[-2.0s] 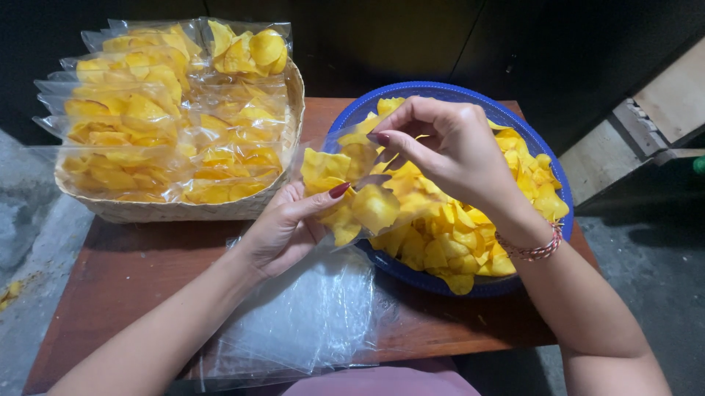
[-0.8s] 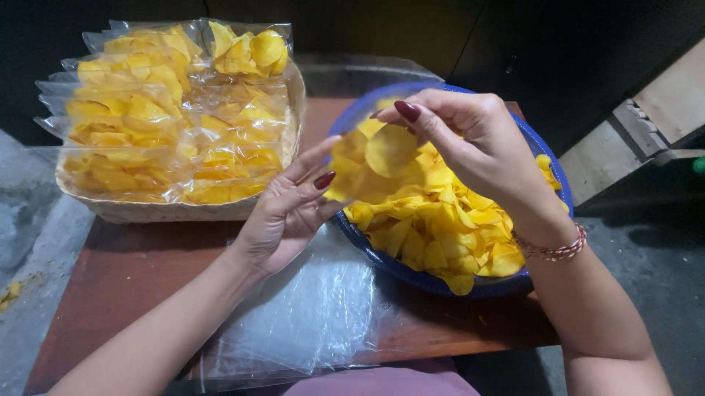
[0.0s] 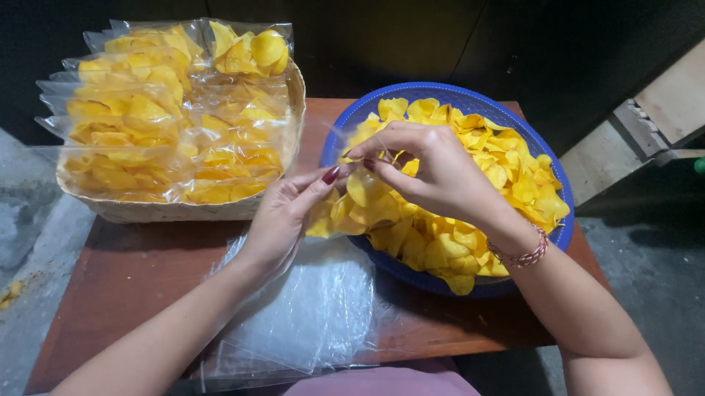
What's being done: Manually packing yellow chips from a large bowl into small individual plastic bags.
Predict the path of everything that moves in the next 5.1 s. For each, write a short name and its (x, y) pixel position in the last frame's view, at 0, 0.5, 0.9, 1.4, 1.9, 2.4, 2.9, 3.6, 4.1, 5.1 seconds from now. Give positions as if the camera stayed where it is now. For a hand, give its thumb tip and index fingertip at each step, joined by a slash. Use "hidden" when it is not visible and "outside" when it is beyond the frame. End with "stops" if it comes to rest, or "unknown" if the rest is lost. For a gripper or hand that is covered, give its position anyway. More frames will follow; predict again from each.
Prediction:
clear plastic bag filled with chips: (350, 192) (351, 196) (357, 196) (356, 198) (353, 193) (356, 187) (350, 198) (345, 182) (363, 187) (354, 170)
left hand: (333, 179)/(348, 166) (338, 174)/(350, 173) (333, 172)/(348, 168) (326, 168)/(342, 161) (324, 168)/(340, 161) (321, 164)/(341, 151) (362, 221)/(362, 171) (341, 184)/(343, 161) (321, 169)/(340, 146) (320, 167)/(347, 156)
right hand: (367, 162)/(351, 157) (359, 165)/(360, 164) (365, 155)/(363, 158) (369, 157)/(361, 168) (370, 159)/(362, 143) (372, 149)/(362, 139) (363, 178)/(357, 165) (365, 168)/(355, 157) (397, 152)/(383, 148) (378, 180)/(381, 169)

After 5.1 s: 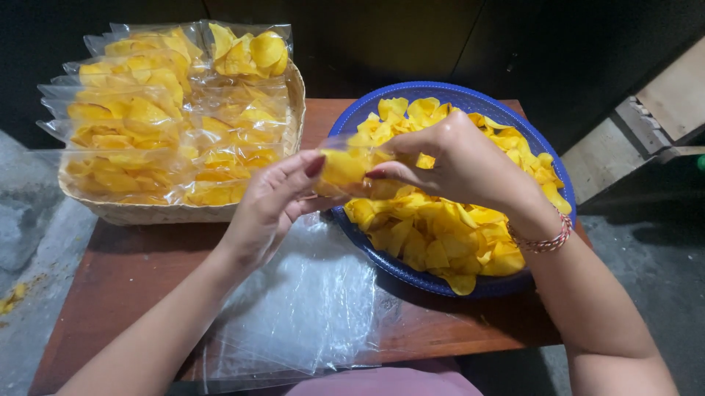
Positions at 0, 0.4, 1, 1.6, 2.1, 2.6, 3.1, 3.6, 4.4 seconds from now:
clear plastic bag filled with chips: (352, 171) (360, 144) (346, 157) (394, 211) (228, 0) (244, 66) (228, 60) (232, 59) (244, 64)
left hand: (318, 168)/(345, 157) (316, 167)/(316, 146) (348, 203)/(352, 170) (363, 244)/(370, 197) (200, 28)/outside (232, 69)/(245, 51) (231, 64)/(207, 47) (232, 74)/(212, 26) (329, 302)/(347, 246)
right hand: (376, 180)/(380, 169) (382, 171)/(369, 116) (364, 193)/(349, 149) (377, 235)/(386, 197) (468, 132)/(462, 73) (501, 130)/(495, 64) (488, 147)/(480, 79) (494, 140)/(488, 73) (532, 123)/(526, 67)

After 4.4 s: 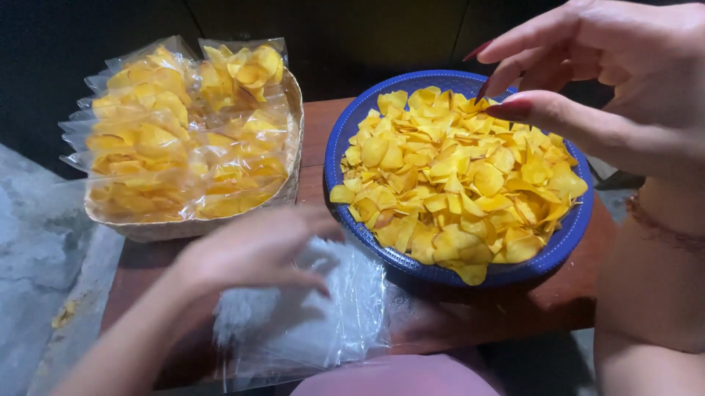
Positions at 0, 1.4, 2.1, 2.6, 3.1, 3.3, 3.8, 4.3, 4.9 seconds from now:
clear plastic bag: (303, 303) (355, 148) (387, 256) (371, 257) (366, 273) (388, 269) (382, 198) (361, 225) (347, 248)
left hand: (330, 301)/(345, 245) (321, 168)/(315, 137) (365, 228)/(366, 201) (363, 216)/(358, 213) (347, 195)/(355, 210) (349, 200)/(369, 197) (357, 218)/(370, 163) (340, 201)/(374, 161) (342, 222)/(365, 244)
right hand: (497, 109)/(487, 53) (402, 176)/(394, 181) (388, 196)/(379, 189) (384, 204)/(378, 200) (420, 275)/(367, 234) (385, 237)/(380, 239) (390, 186)/(398, 185) (399, 218)/(365, 210) (397, 257)/(359, 245)

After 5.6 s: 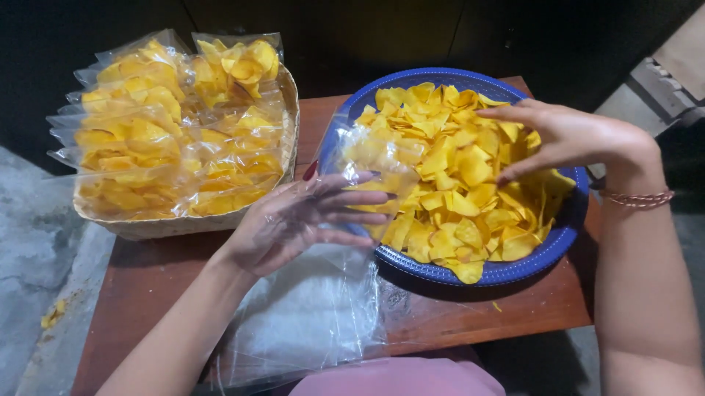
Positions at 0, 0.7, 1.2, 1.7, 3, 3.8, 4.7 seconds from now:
clear plastic bag: (342, 192) (342, 193) (346, 193) (346, 196) (354, 215) (371, 218) (338, 155)
handful of yellow chips: hidden hidden hidden (431, 189) (444, 177) (374, 245) (324, 180)
left hand: (319, 177)/(351, 201) (323, 177)/(354, 207) (324, 177)/(355, 204) (324, 178)/(361, 202) (338, 189)/(386, 200) (342, 194)/(377, 182) (331, 196)/(324, 134)
right hand: (503, 184)/(477, 113) (429, 185)/(410, 146) (455, 137)/(444, 95) (430, 217)/(405, 151) (423, 188)/(414, 182) (416, 163)/(399, 161) (418, 207)/(399, 143)

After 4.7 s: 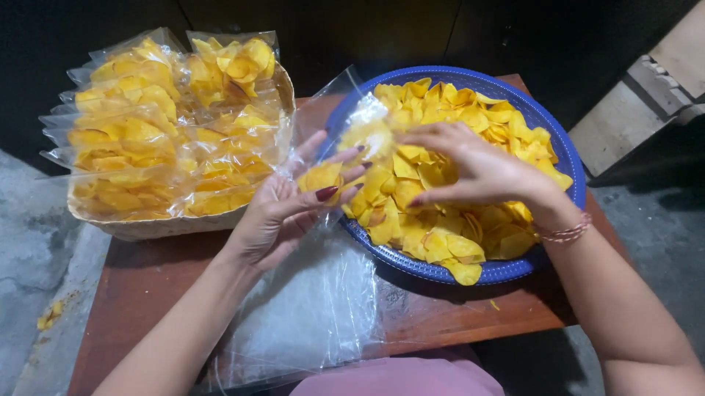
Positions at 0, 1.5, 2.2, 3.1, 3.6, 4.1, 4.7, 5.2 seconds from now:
clear plastic bag: (336, 154) (337, 150) (341, 153) (363, 172) (371, 194) (372, 198) (382, 187) (377, 195)
handful of yellow chips: (322, 179) (317, 174) (321, 177) (343, 199) (357, 211) (356, 210) hidden hidden
handful of yellow chips: hidden hidden (438, 175) (431, 143) (405, 189) (399, 209) hidden hidden
left hand: (329, 196)/(321, 134) (324, 185)/(324, 137) (330, 192)/(331, 142) (350, 219)/(369, 178) (356, 228)/(374, 181) (350, 221)/(362, 187) (358, 232)/(370, 186) (359, 214)/(380, 194)
right hand: (417, 206)/(397, 142) (464, 116)/(453, 80) (434, 191)/(417, 160) (445, 166)/(434, 133) (414, 175)/(400, 149) (391, 201)/(380, 187) (404, 186)/(394, 177) (382, 198)/(369, 183)

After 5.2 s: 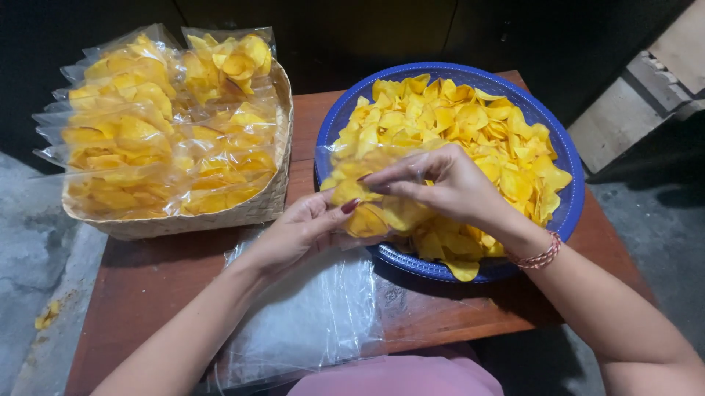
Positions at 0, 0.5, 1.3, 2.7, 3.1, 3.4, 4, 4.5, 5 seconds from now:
clear plastic bag: (374, 192) (374, 193) (380, 193) (375, 208) (374, 205) (340, 150) (344, 153) (348, 159) (352, 163)
left hand: (357, 212)/(378, 192) (342, 202)/(365, 201) (351, 204)/(379, 188) (360, 209)/(388, 215) (343, 202)/(370, 208) (305, 160)/(335, 137) (306, 161)/(337, 138) (313, 167)/(346, 147) (316, 167)/(349, 149)
right hand: (379, 196)/(366, 180) (413, 218)/(395, 185) (398, 158)/(404, 145) (372, 186)/(374, 179) (408, 174)/(376, 157) (451, 133)/(440, 124) (465, 161)/(449, 144) (467, 212)/(457, 170) (453, 215)/(442, 195)

